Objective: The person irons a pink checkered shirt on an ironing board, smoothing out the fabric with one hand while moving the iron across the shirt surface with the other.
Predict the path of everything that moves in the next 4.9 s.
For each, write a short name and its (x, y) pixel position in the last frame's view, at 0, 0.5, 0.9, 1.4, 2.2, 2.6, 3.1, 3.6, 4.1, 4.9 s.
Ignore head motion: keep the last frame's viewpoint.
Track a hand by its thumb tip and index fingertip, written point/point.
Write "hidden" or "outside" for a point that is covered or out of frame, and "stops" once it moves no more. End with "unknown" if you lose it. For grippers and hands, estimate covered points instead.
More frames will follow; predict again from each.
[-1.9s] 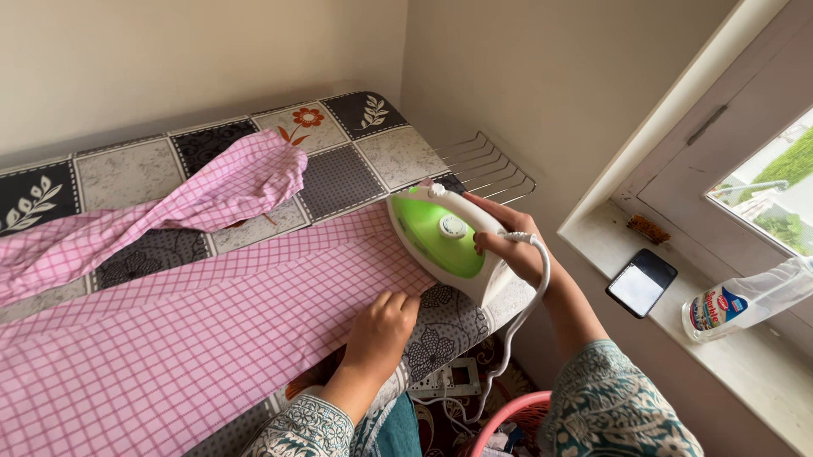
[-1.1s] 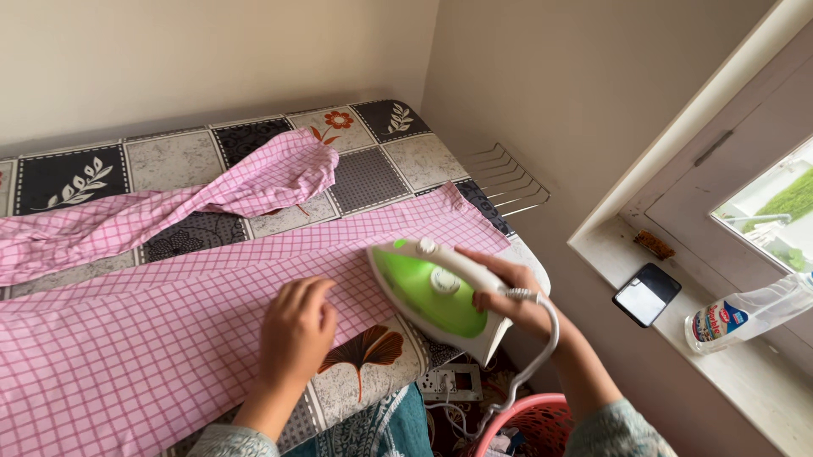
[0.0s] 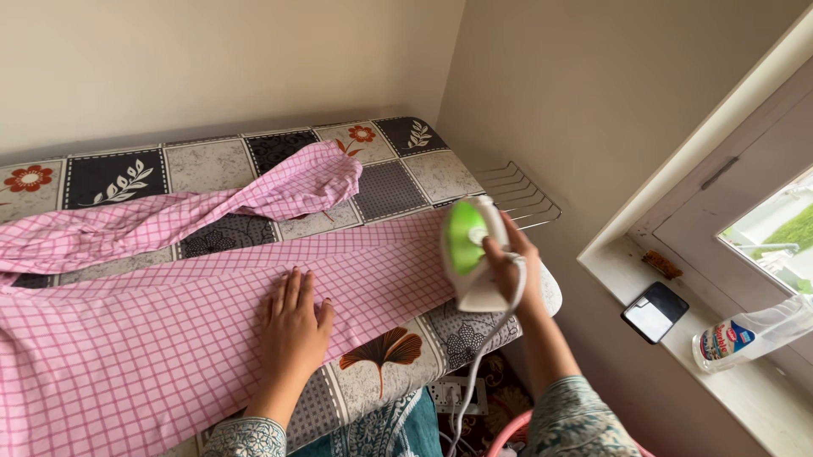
green and white iron: (474, 250) (450, 255) (340, 274) (257, 299) (411, 248) (473, 236) (457, 268) (327, 333) (380, 310) (517, 278)
left hand: (327, 304)/(308, 272) (212, 308)/(189, 283) (193, 317)/(166, 291) (184, 315)/(166, 290) (221, 291)/(196, 266) (220, 292)/(196, 266) (202, 287)/(193, 264) (144, 299)/(154, 268) (191, 299)/(191, 271) (195, 302)/(195, 270)
right hand: (488, 243)/(498, 210) (461, 247)/(471, 214) (337, 268)/(349, 225) (256, 298)/(269, 250) (414, 240)/(425, 208) (485, 222)/(498, 198) (471, 262)/(479, 229) (341, 337)/(340, 283) (393, 306)/(403, 262) (527, 266)/(548, 240)

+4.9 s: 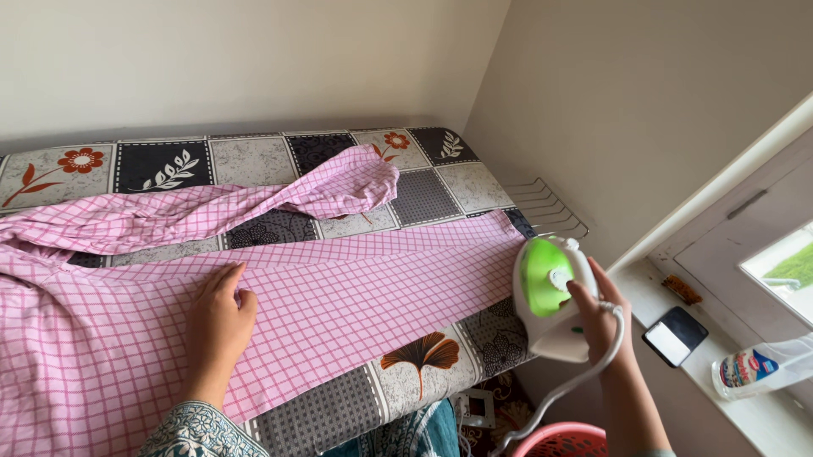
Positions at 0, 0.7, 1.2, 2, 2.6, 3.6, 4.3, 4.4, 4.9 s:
green and white iron: (555, 292) (442, 283) (465, 293) (490, 270) (477, 264) (422, 264) (503, 261) (486, 263) (376, 284)
left hand: (241, 292)/(243, 262) (242, 293)/(244, 263) (246, 292)/(248, 262) (244, 293)/(247, 263) (244, 295)/(247, 268) (240, 295)/(243, 267) (243, 294)/(246, 268) (243, 294)/(244, 268) (224, 321)/(226, 290)
right hand: (570, 281)/(590, 257) (458, 279)/(464, 241) (535, 288)/(518, 250) (473, 231)/(488, 241) (461, 227)/(476, 239) (404, 232)/(414, 234) (489, 220)/(509, 238) (469, 225)/(486, 238) (358, 236)/(374, 250)

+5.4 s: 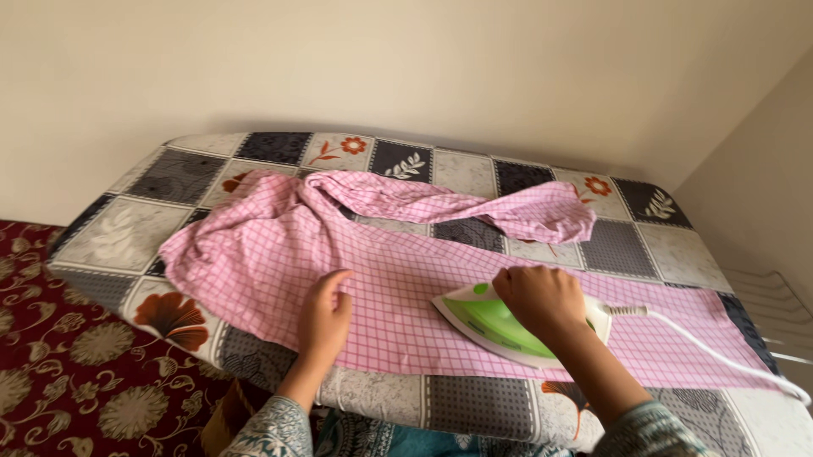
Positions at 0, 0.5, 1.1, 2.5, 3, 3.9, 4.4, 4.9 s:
green and white iron: (514, 322) (485, 321) (664, 354) (394, 322) (423, 298) (433, 299) (427, 287) (382, 275)
pink checkered garment: (381, 260) (381, 260) (381, 260) (366, 255) (369, 253) (361, 262) (354, 256) (349, 243)
left hand: (343, 298)/(350, 272) (250, 303)/(255, 283) (367, 295)/(366, 268) (163, 274)/(155, 286) (172, 253)/(176, 247) (155, 250)/(154, 272) (200, 236)/(200, 247) (178, 203)/(184, 207)
right hand: (504, 276)/(515, 291) (472, 275)/(486, 290) (660, 292)/(674, 311) (370, 273)/(405, 293) (401, 250)/(429, 275) (411, 257)/(437, 273) (408, 249)/(433, 267) (360, 244)/(389, 259)

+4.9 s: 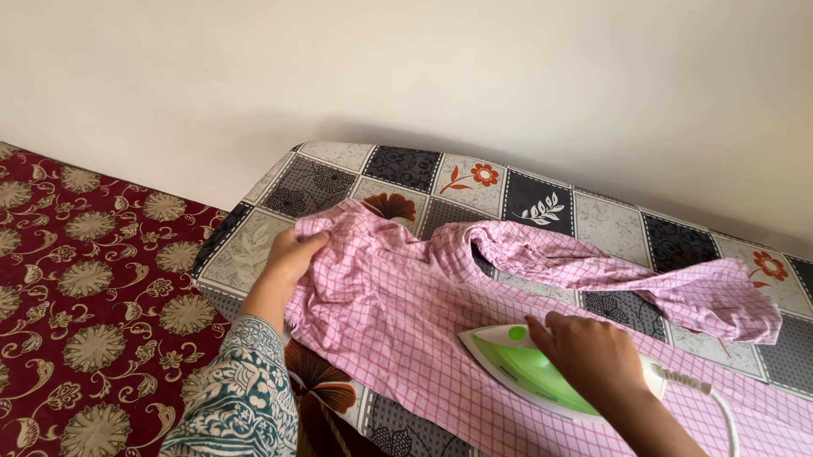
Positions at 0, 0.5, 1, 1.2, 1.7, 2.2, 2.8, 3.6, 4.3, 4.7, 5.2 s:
green and white iron: (549, 367) (524, 351) (603, 397) (659, 428) outside outside (432, 420) (327, 379) (523, 441) (528, 435) (542, 354)
pink checkered garment: (495, 307) (484, 296) (505, 324) (515, 335) (518, 345) (507, 339) (493, 333) (494, 333) (505, 339) (507, 341) (462, 336)
left hand: (327, 240)/(329, 241) (271, 284)/(279, 282) (314, 342)/(318, 341) (397, 366)/(396, 366) (351, 388)/(361, 381) (323, 346)/(327, 350) (266, 339)/(279, 339) (223, 366)/(227, 348) (315, 365)/(318, 378) (334, 381)/(336, 397) (329, 389)/(327, 397)
right hand: (528, 326)/(553, 344) (500, 305)/(528, 326) (580, 337)/(597, 359) (635, 358)/(649, 387) (650, 420)/(668, 440) (508, 438)/(555, 428) (384, 394)/(434, 379) (278, 376)/(322, 356) (473, 413)/(521, 404) (493, 419)/(530, 406) (496, 326)/(535, 316)

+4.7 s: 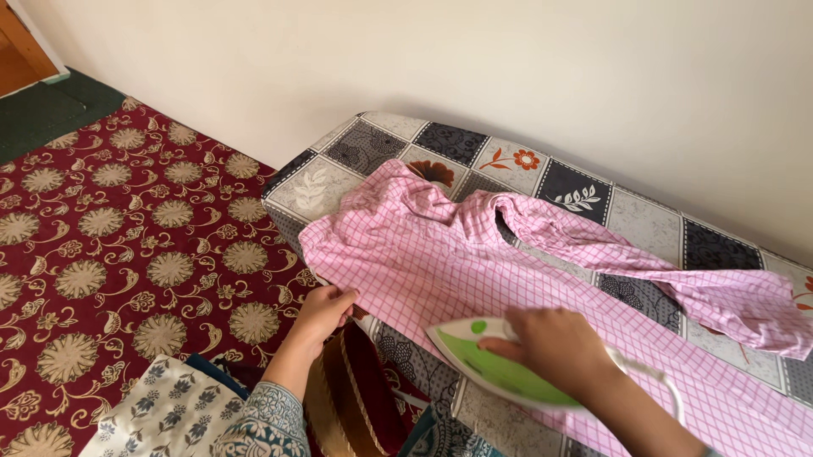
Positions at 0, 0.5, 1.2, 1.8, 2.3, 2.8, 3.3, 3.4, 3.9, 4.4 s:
green and white iron: (511, 362) (539, 304) (568, 358) (606, 335) (565, 301) (557, 263) (576, 296) (565, 307) (468, 272) (449, 255)
pink checkered garment: (508, 284) (470, 277) (516, 280) (522, 272) (509, 250) (483, 250) (506, 258) (509, 264) (496, 224) (504, 234)
left hand: (355, 295)/(354, 306) (350, 302)/(348, 309) (455, 218)/(449, 216) (507, 230)/(496, 239) (500, 213)/(509, 207) (480, 206)/(486, 193) (428, 221)/(430, 215) (431, 220)/(432, 209) (425, 205)/(437, 202) (344, 201)/(343, 188)
right hand: (482, 340)/(518, 342) (500, 268)/(541, 274) (537, 334)/(580, 339) (576, 305)/(620, 321) (536, 271)/(573, 280) (526, 231)/(558, 233) (543, 274)/(575, 274) (539, 289)/(566, 292) (438, 255)/(472, 250) (415, 230)/(449, 228)

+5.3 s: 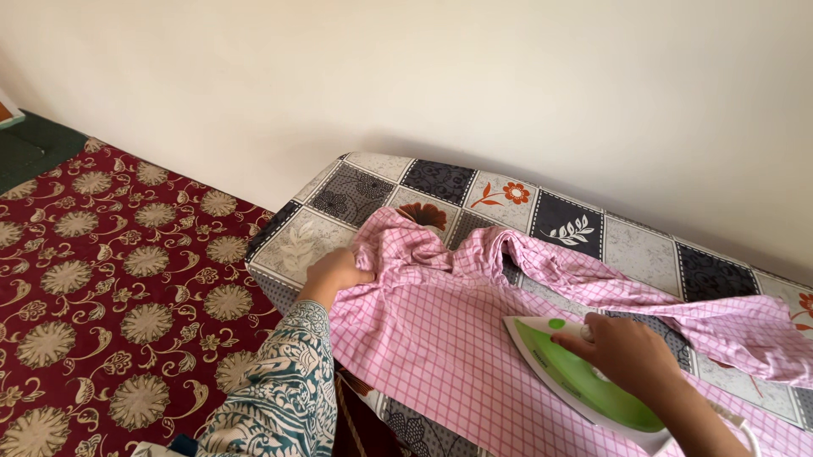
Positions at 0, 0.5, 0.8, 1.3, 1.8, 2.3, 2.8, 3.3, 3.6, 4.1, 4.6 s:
green and white iron: (587, 377) (510, 343) (481, 330) (450, 321) (527, 360) (469, 326) (416, 306) (506, 347) (494, 366) (394, 329) (357, 319)
pink checkered garment: (506, 305) (479, 284) (470, 277) (481, 261) (482, 295) (465, 273) (483, 278) (481, 285) (480, 300) stops
left hand: (376, 278)/(362, 245) (367, 264)/(365, 250) (365, 237)/(358, 226) (349, 278)/(352, 267) (350, 254)/(352, 254) (332, 255)/(340, 259) (325, 301)/(316, 289) (289, 302)/(290, 292) (285, 303)/(289, 292) (279, 298)/(277, 295) (275, 278)/(275, 274)
right hand: (554, 338)/(602, 354) (479, 314)/(521, 318) (447, 305)/(490, 300) (414, 298)/(453, 289) (491, 328)/(535, 332) (431, 296)/(473, 294) (382, 279)/(419, 272) (460, 317)/(504, 313) (458, 347)/(497, 344) (349, 308)/(391, 297) (312, 300)/(354, 287)

